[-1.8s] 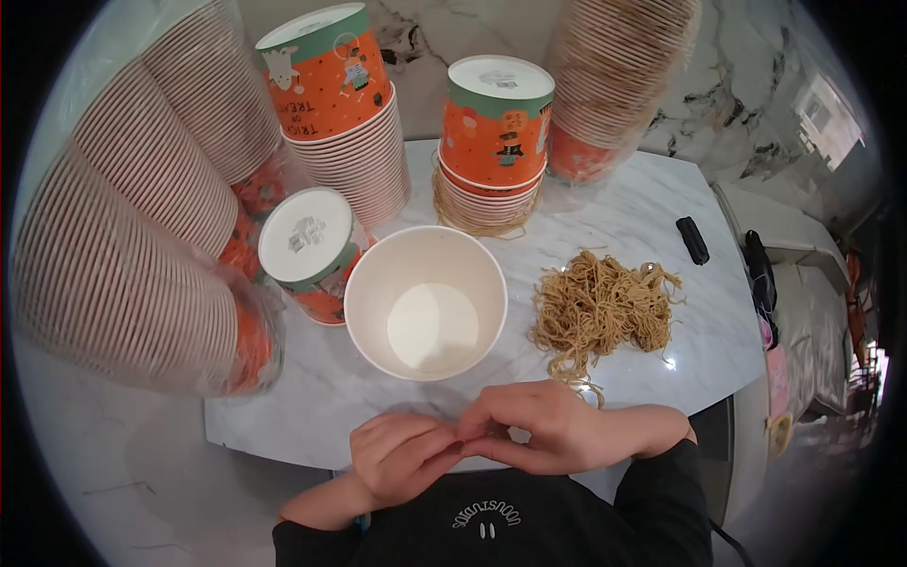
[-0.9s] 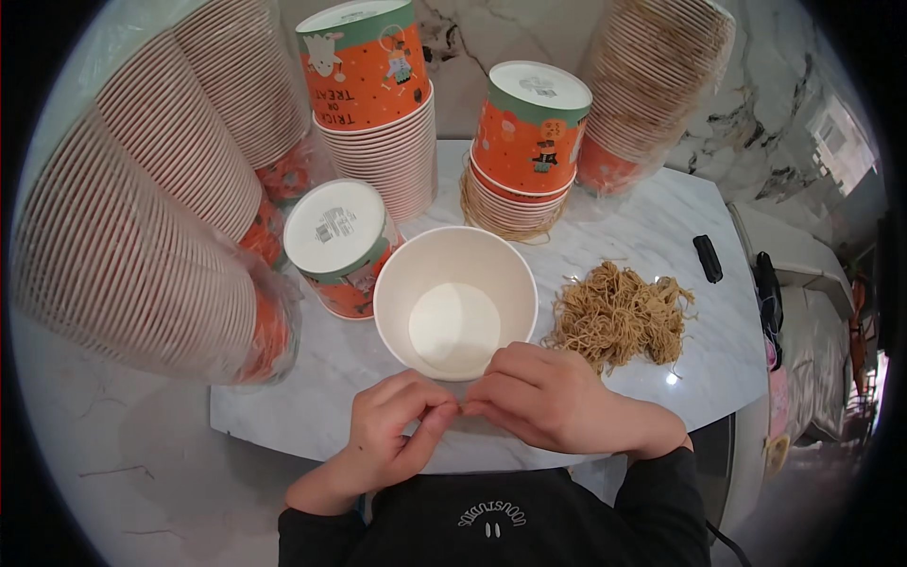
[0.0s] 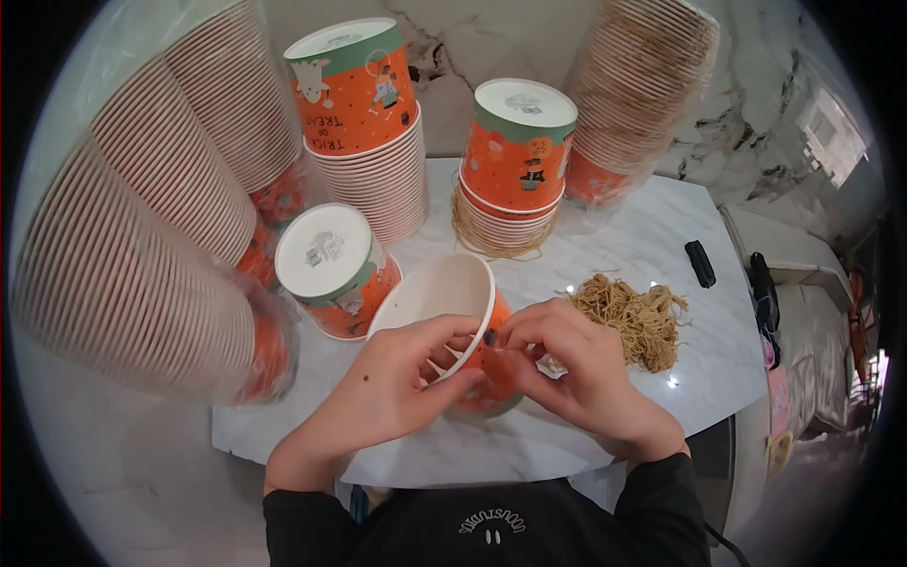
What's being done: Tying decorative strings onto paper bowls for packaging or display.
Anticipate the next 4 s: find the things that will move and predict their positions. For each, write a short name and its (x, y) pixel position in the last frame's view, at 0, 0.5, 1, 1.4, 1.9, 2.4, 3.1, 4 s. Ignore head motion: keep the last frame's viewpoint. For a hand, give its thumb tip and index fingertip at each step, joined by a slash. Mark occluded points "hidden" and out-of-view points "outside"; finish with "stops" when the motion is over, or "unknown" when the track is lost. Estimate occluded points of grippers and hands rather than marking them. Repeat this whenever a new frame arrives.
orange paper bowl with white interior: (445, 332) (451, 336) (458, 355) (463, 371) (462, 357) (434, 410) (495, 409) (477, 408)
piece of tan twine: (496, 344) (501, 344) (496, 346) (508, 349) (464, 340) (475, 349) (482, 305) (478, 291)
left hand: (476, 378)/(481, 328) (493, 386)/(497, 330) (479, 357)/(493, 345) (461, 368)/(459, 361) (456, 361)/(455, 346) (462, 351)/(457, 336) (491, 330)/(485, 310) (471, 299)/(472, 305)
right hand: (509, 369)/(512, 351) (517, 365)/(518, 344) (518, 366)/(508, 350) (544, 361)/(537, 348) (495, 362)/(472, 340) (474, 366)/(466, 342) (498, 310)/(490, 292) (490, 299)/(477, 278)

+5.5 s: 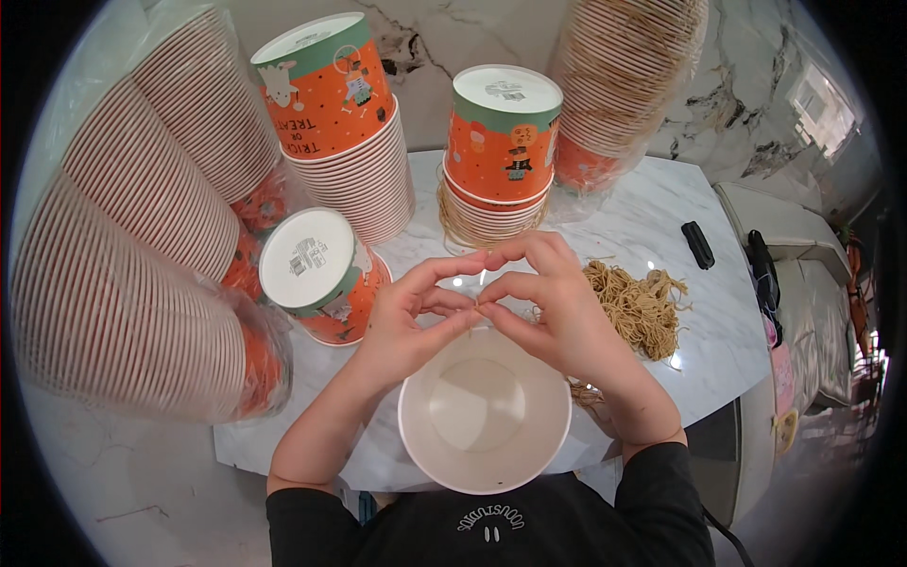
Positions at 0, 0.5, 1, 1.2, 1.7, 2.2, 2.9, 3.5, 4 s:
piece of tan twine: (476, 305) (479, 310) (478, 314) (475, 313) (460, 328) (464, 327) (469, 322) stops
left hand: (476, 316)/(475, 261) (478, 320)/(476, 285) (458, 324)/(467, 310) (458, 325)/(467, 312) (450, 331)/(452, 329) (455, 313)/(461, 323) (462, 327)/(465, 322) (461, 302)/(471, 316) (463, 314)/(472, 318)
right hand: (498, 315)/(493, 305) (501, 319)/(499, 309) (490, 327)/(490, 309) (489, 322)/(490, 309) (474, 340)/(476, 333) (476, 331)/(479, 330) (483, 332)/(476, 325) (486, 321)/(498, 320) (482, 323)/(497, 323)

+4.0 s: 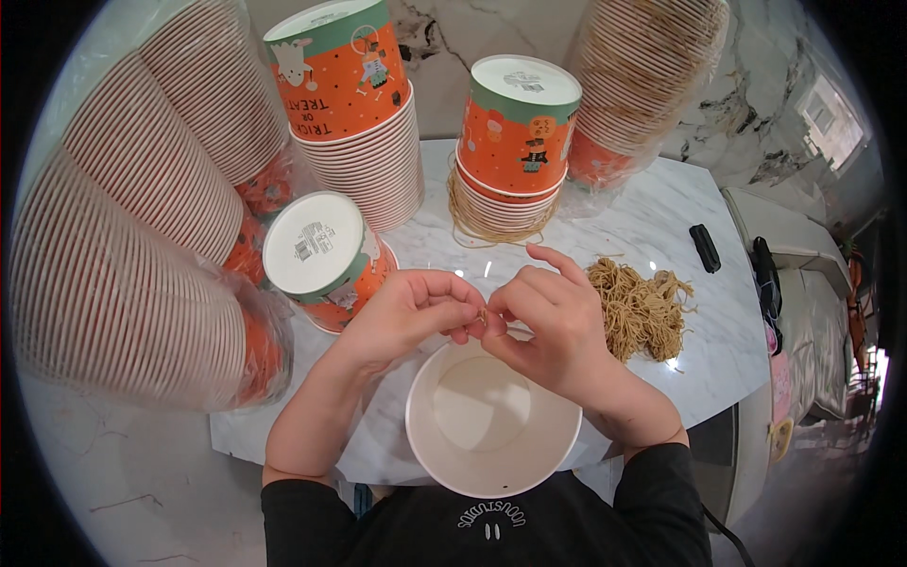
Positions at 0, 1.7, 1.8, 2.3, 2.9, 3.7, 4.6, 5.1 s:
orange paper bowl with white interior: (493, 411) (478, 416) (479, 416) (475, 436) (464, 400) (466, 409) (487, 405) (476, 356)
piece of tan twine: (482, 316) (466, 313) (468, 313) (481, 310) (546, 262) (487, 306) (494, 313) (536, 287)
left hand: (474, 307)/(482, 311) (453, 301)/(451, 300) (456, 301)/(453, 299) (454, 314)/(455, 309) (454, 293)/(456, 293) (477, 318)/(471, 290) (487, 332)/(486, 315) (446, 283)/(439, 272)
right hand: (493, 316)/(510, 317) (487, 346)/(500, 349) (487, 347)/(501, 350) (501, 318)/(488, 309) (637, 242)/(635, 220) (498, 307)/(503, 302) (494, 305)/(511, 310) (573, 279)/(546, 271)

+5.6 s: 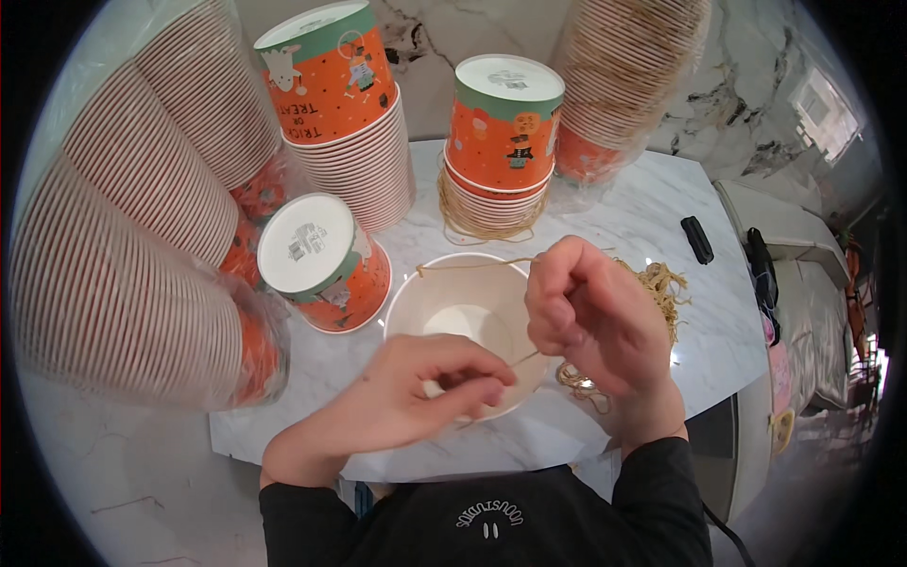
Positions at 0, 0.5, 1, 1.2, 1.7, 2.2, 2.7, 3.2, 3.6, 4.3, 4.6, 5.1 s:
orange paper bowl with white interior: (468, 336) (468, 336) (468, 336) (468, 336) (438, 308) (430, 313) (425, 323) (406, 348) (408, 335) (412, 336) (458, 376) (466, 406)
piece of tan twine: (533, 269) (535, 281) (481, 360) (488, 363) (526, 334) (488, 328) (490, 324) (482, 325) (493, 297) (485, 307) (501, 325) (476, 330)
left hand: (491, 400)/(504, 386) (434, 357)/(446, 347) (460, 366)/(457, 367) (473, 372)/(471, 369) (459, 377)/(484, 328) (447, 364)/(477, 312) (457, 365)/(482, 321) (465, 361)/(471, 358) (469, 355)/(463, 350) (478, 337)/(474, 324) (456, 364)/(467, 330) (458, 340)/(461, 329)
right hand: (601, 262)/(546, 288) (564, 230)/(556, 229) (485, 384)/(472, 353) (506, 379)/(491, 359) (553, 341)/(554, 329) (508, 343)/(502, 327) (505, 344)/(505, 332) (506, 364)/(497, 355) (524, 309)/(515, 301) (496, 322)/(490, 306) (522, 332)/(502, 320) (500, 347)/(493, 335)

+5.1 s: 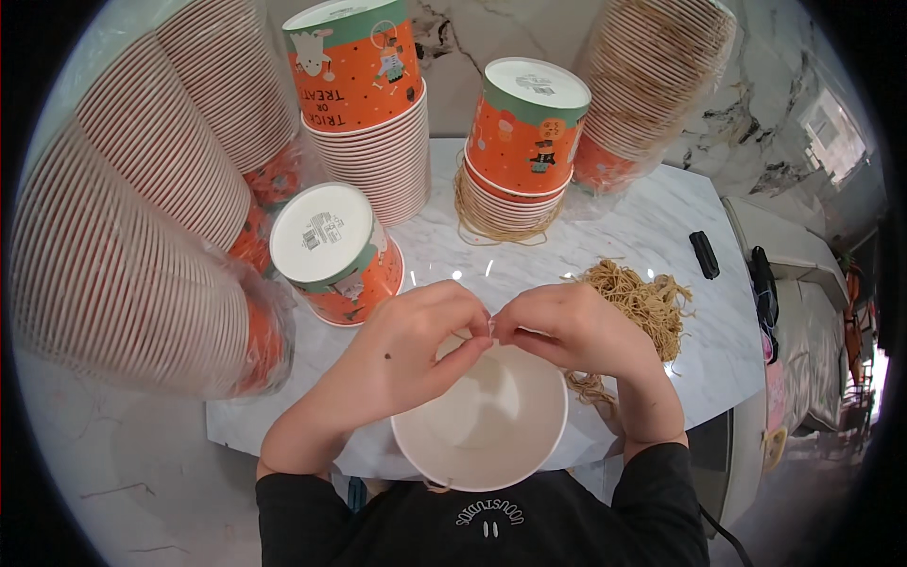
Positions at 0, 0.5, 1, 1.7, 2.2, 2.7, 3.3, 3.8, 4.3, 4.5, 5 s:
orange paper bowl with white interior: (479, 405) (479, 377) (481, 377) (468, 408) (468, 407) (468, 408) (470, 404) (469, 405) (471, 412) (466, 416) (478, 401)
piece of tan twine: (492, 329) (487, 309) (484, 303) (414, 389) (411, 385) (413, 384) (417, 381) (417, 378) (414, 382) (412, 383) (431, 377)
left hand: (474, 338)/(477, 328) (468, 340)/(461, 324) (477, 325)/(473, 312) (471, 329)/(471, 290) (476, 335)/(487, 306) (467, 339)/(479, 312) (468, 325)/(469, 321) (464, 316)/(466, 311) (471, 322)/(477, 324) (469, 328)/(472, 330) (474, 299)/(460, 296)
right hand: (514, 348)/(508, 335) (511, 327)/(513, 323) (497, 305)/(504, 293) (486, 337)/(482, 324) (486, 344)/(486, 315) (498, 328)/(499, 311) (495, 336)/(490, 330) (483, 334)/(488, 320) (488, 339)/(491, 325) (488, 338)/(491, 327) (483, 300)/(484, 292)

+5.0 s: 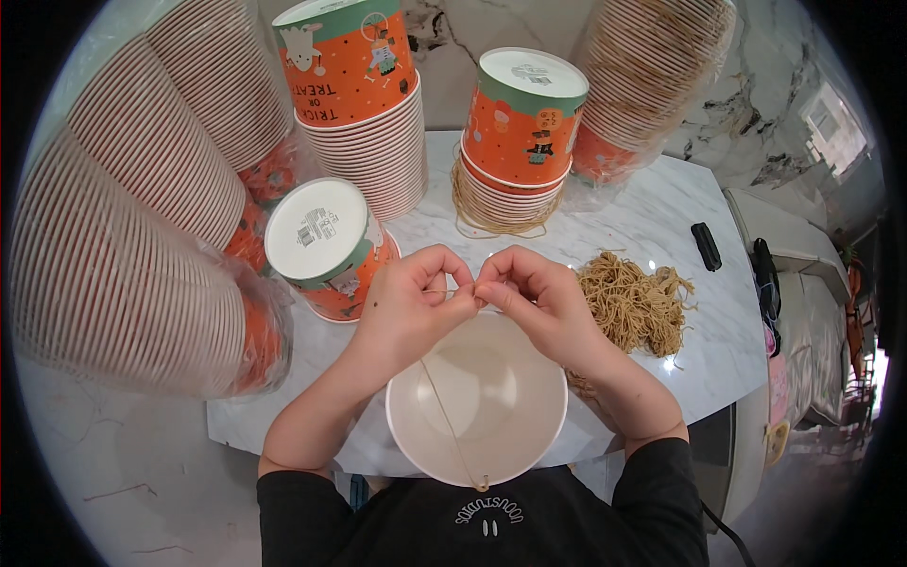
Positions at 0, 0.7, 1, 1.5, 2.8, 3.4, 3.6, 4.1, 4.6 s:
orange paper bowl with white interior: (476, 398) (471, 403) (469, 406) (467, 407) (462, 406) (464, 407) (462, 409) (465, 421) (475, 373)
piece of tan twine: (428, 374) (424, 381) (425, 383) (421, 377) (427, 373) (422, 374) (422, 376) (434, 402) (493, 367)
left hand: (471, 295)/(456, 291) (468, 305)/(452, 295) (464, 306)/(451, 294) (461, 312)/(442, 293) (460, 321)/(453, 320) (448, 319)/(440, 317) (444, 316)/(438, 316) (471, 345)/(468, 321) (442, 428)/(433, 411)
right hand: (480, 295)/(481, 287) (474, 292)/(477, 288) (476, 299)/(479, 293) (477, 306)/(479, 301) (474, 327)/(474, 314) (479, 337)/(485, 325) (479, 338)/(486, 324) (468, 347)/(469, 333) (536, 315)/(538, 296)

